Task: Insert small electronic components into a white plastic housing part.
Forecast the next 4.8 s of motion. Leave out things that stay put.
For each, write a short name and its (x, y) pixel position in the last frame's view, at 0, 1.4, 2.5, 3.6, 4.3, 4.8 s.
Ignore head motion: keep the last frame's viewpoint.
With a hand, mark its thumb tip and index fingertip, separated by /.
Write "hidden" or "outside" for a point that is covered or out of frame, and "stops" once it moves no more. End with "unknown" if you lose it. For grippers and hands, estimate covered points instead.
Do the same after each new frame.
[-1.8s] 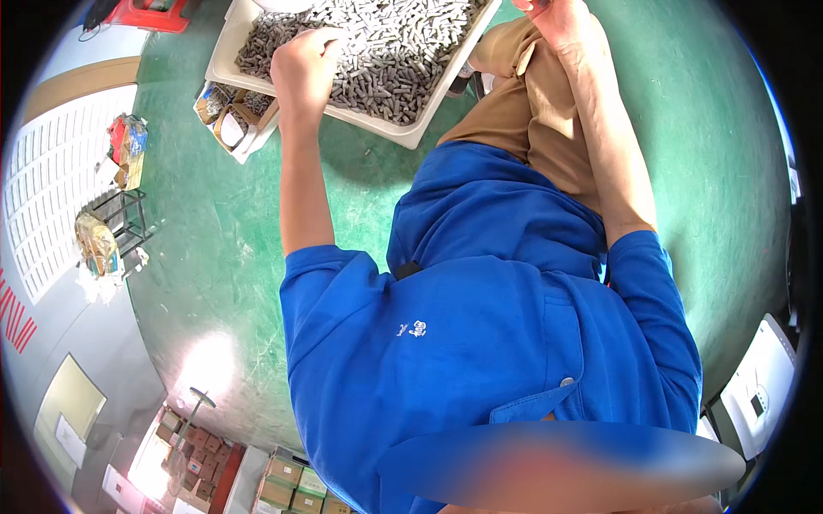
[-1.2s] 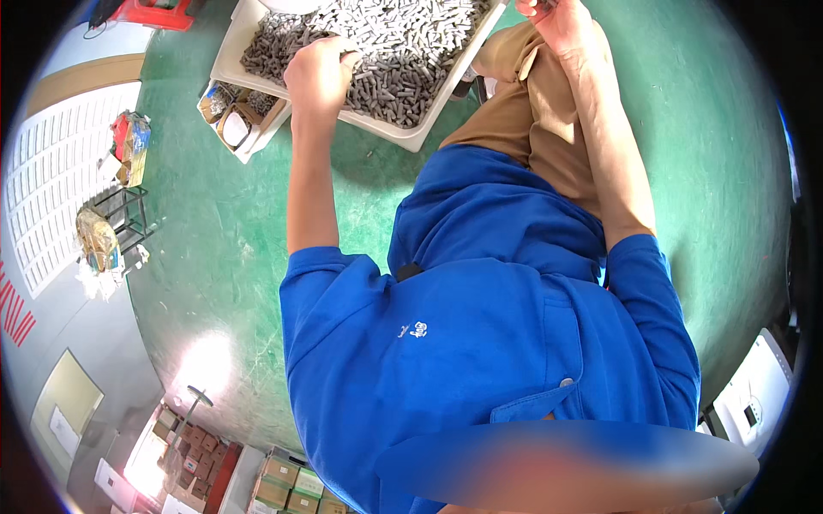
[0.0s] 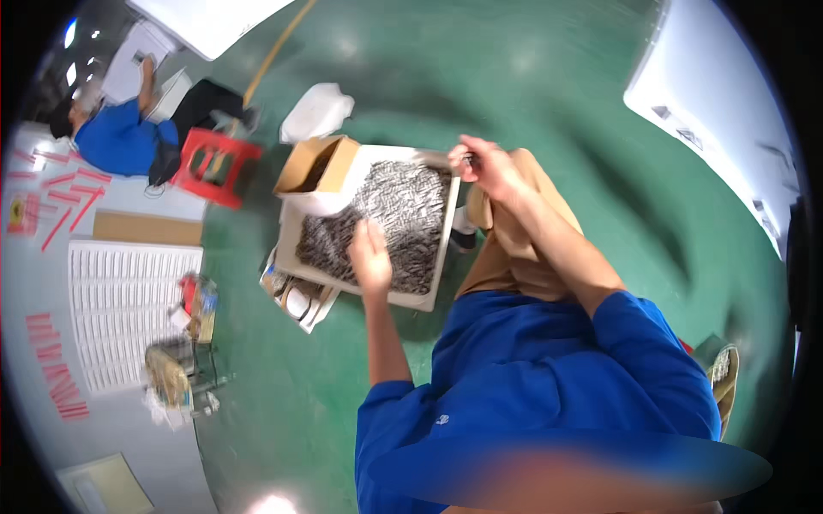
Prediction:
handful of small gray cylindrical components: (471, 161) (439, 172) hidden hidden hidden hidden
left hand: (373, 225)/(375, 232) (384, 179)/(413, 142) (353, 250)/(352, 232) (337, 240)/(335, 229) (356, 220)/(352, 215) (340, 222)/(338, 216)
right hand: (462, 137)/(455, 158) (446, 144)/(412, 144) (462, 125)/(455, 137) stops

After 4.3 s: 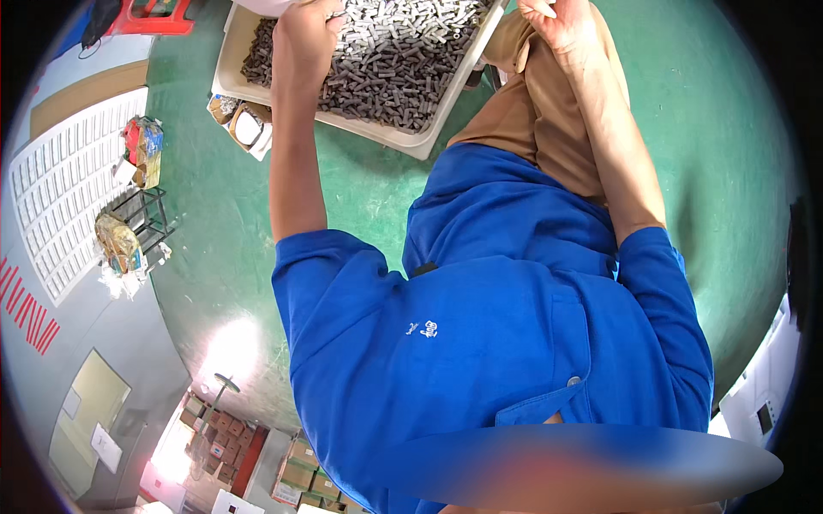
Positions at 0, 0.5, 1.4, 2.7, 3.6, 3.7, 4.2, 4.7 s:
left hand: (346, 18)/(343, 11) (321, 20)/(320, 12) (363, 41)/(363, 35) (407, 47)/(406, 35) (402, 41)/(409, 54) (409, 41)/(410, 50) (421, 62)/(414, 58) (410, 37)/(428, 28)

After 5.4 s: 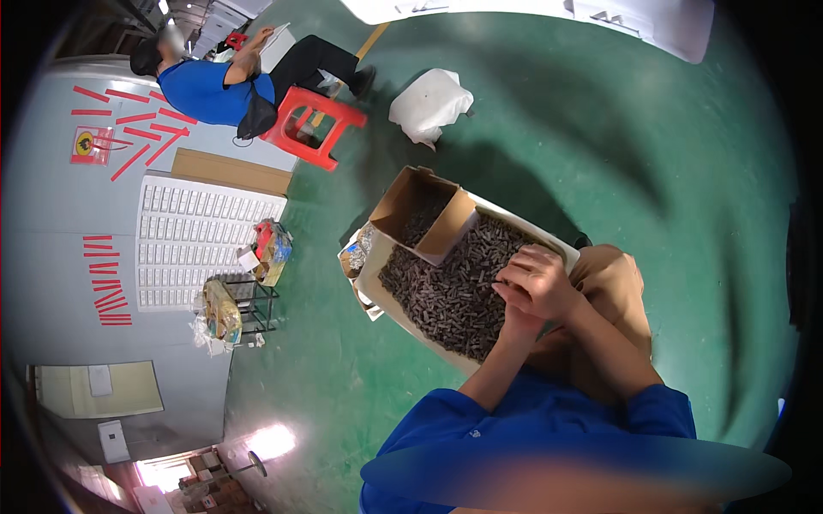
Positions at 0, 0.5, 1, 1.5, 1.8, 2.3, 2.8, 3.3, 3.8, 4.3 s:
handful of small gray cylindrical components: hidden hidden (544, 267) (577, 229) (561, 216) (562, 210) (563, 209) (564, 216) (567, 228) (563, 219)
left hand: (506, 269)/(519, 269) (522, 253)/(524, 266) (538, 245)/(544, 254) (568, 208)/(577, 213) (553, 196)/(563, 200) (556, 192)/(567, 196) (558, 188)/(568, 192) (558, 186)/(571, 190) (548, 188)/(562, 211) (552, 190)/(566, 197)
right hand: (498, 288)/(507, 279) (493, 310)/(495, 301) (627, 445)/(595, 422) (638, 468)/(568, 470) (605, 494)/(567, 461) outside/(535, 482) outside/(559, 493) (508, 412)/(519, 407) (580, 231)/(577, 249) (579, 232)/(573, 247)

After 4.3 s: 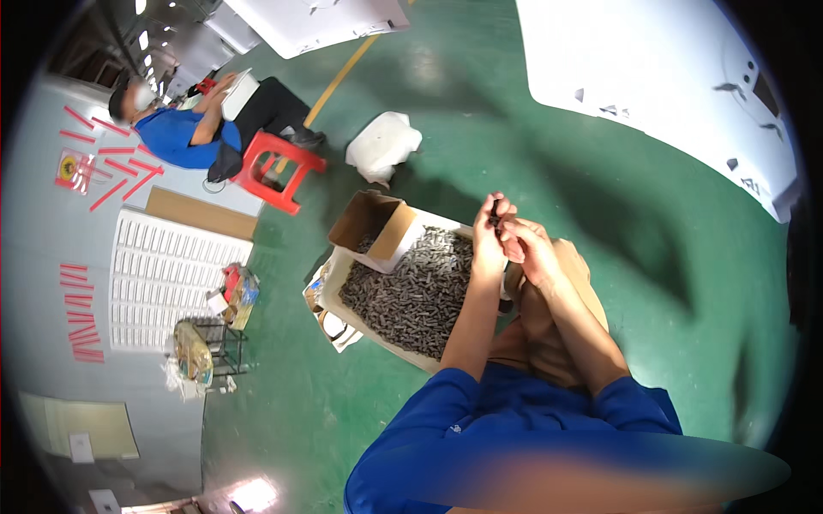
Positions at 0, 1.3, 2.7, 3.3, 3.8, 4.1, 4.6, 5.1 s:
handful of small gray cylindrical components: (496, 218) (490, 220) (504, 210) (470, 106) (486, 157) (505, 188) (533, 215) hidden
large white plastic housing panel: (324, 21) (324, 21) (469, 29) (413, 34) (428, 65) (461, 93) (494, 113) (545, 161)
small gray cylindrical component: hidden hidden hidden hidden (586, 110) (611, 144) (645, 176) (657, 186)
left hand: (483, 195)/(496, 199) (479, 195)/(489, 207) (494, 181)/(511, 177) (460, 74)/(469, 90) (486, 123)/(486, 149) (505, 146)/(507, 175) (538, 175)/(536, 204) (574, 192)/(572, 220)
right hand: (508, 223)/(505, 237) (493, 242)/(490, 251) (542, 36)/(544, 38) (607, 53)/(607, 47) (607, 120)/(596, 94) (619, 141)/(607, 125) (680, 198)/(678, 190) (667, 181)/(676, 181)

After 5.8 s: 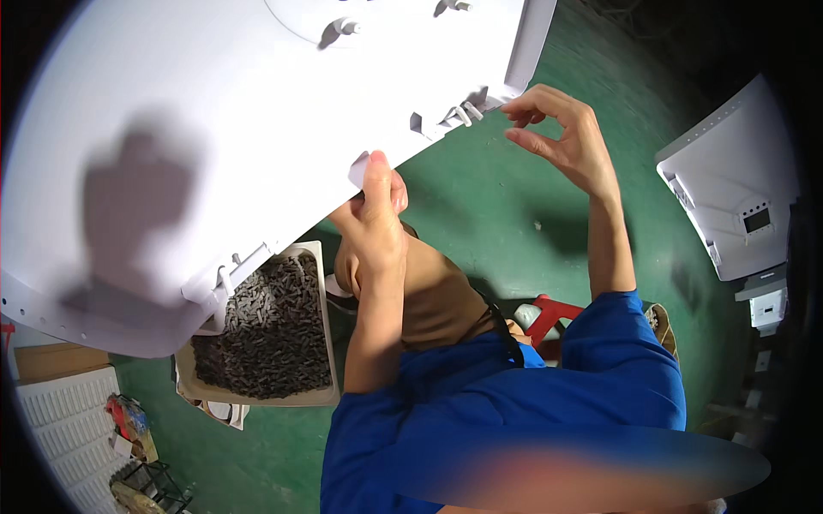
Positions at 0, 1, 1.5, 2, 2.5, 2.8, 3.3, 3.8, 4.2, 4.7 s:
handful of small gray cylindrical components: hidden hidden hidden hidden (367, 233) (364, 213) (474, 217) (487, 190) (481, 196) (510, 200)
large white plastic housing panel: (257, 135) (289, 139) (297, 117) (301, 126) (297, 109) (384, 76) (497, 99) (512, 100) (499, 105) (555, 111)
small gray cylindrical component: (472, 112) (505, 122) (497, 110) (525, 107) (553, 105) (553, 105) hidden hidden hidden hidden
left hand: (378, 156)/(375, 163) (428, 157)/(431, 185) (425, 141)/(431, 169) (443, 143)/(446, 171) (379, 214)/(392, 185) (337, 161)/(368, 187) (473, 181)/(477, 206) (483, 154)/(491, 186) (467, 149)/(508, 159) (505, 156)/(521, 185)
right hand: (512, 143)/(511, 131) (511, 118)/(521, 120) (504, 121)/(515, 112) (508, 117)/(509, 112) (482, 139)/(482, 128) (518, 133)/(526, 125) (527, 170)/(536, 161) (524, 151)/(538, 153) (512, 195)/(520, 187) (532, 205)/(541, 202)

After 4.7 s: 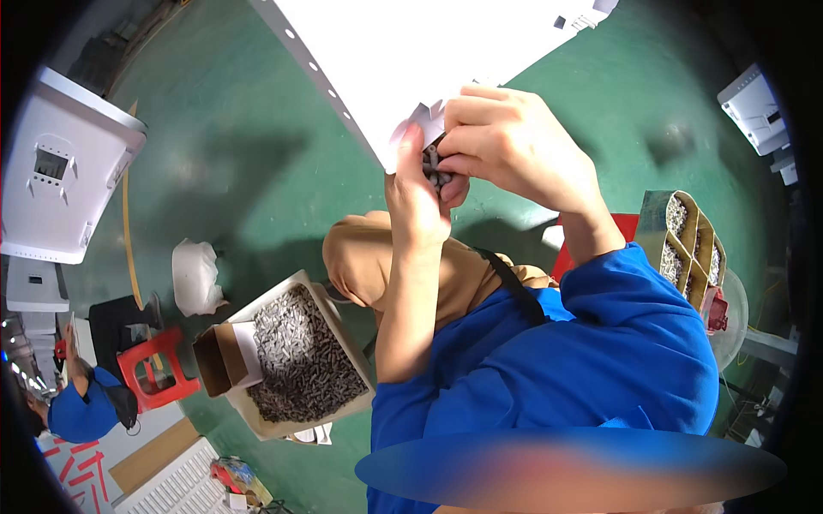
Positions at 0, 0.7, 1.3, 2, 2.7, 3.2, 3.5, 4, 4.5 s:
handful of small gray cylindrical components: (435, 166) (481, 159) (490, 154) (451, 183) (422, 205) (401, 218) (388, 226) hidden hidden
large white plastic housing panel: (418, 51) (562, 33) (635, 53) (577, 12) (735, 84) stops
small gray cylindrical component: hidden (540, 102) (542, 104) (571, 76) hidden hidden hidden hidden hidden
left hand: (406, 123)/(441, 143) (461, 112)/(500, 138) (488, 119)/(504, 149) (513, 118)/(533, 123) (403, 172)/(434, 174) (370, 188)/(409, 217) (354, 200)/(391, 211) outside outside
right hand: (459, 162)/(469, 153) (560, 111)/(556, 97) (561, 108)/(560, 97) (576, 82)/(578, 70) (437, 164)/(429, 150) (398, 202)/(391, 192) (389, 213)/(377, 197) (388, 217)/(377, 196) (360, 209)/(340, 195)

